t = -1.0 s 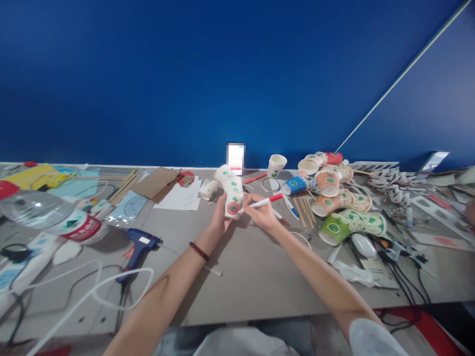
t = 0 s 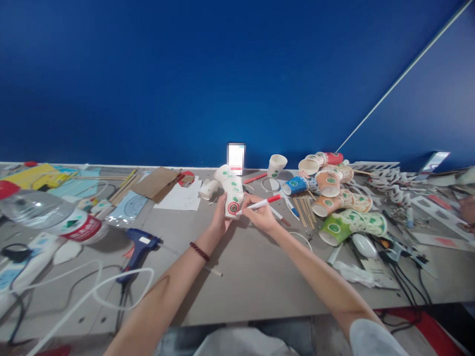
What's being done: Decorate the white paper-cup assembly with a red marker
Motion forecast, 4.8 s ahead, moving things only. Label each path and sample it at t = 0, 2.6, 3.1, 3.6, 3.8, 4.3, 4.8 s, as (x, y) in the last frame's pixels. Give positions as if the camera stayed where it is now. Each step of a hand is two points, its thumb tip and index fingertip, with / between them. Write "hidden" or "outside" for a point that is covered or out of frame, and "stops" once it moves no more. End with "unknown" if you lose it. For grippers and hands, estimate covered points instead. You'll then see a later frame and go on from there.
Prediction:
left hand: (228, 192)/(237, 192) (245, 206)/(235, 197) stops
right hand: (243, 210)/(245, 213) (252, 201)/(252, 202) (248, 203)/(247, 203) (250, 203)/(249, 203) (250, 203)/(248, 202) (249, 205)/(248, 204) (249, 205)/(249, 206)

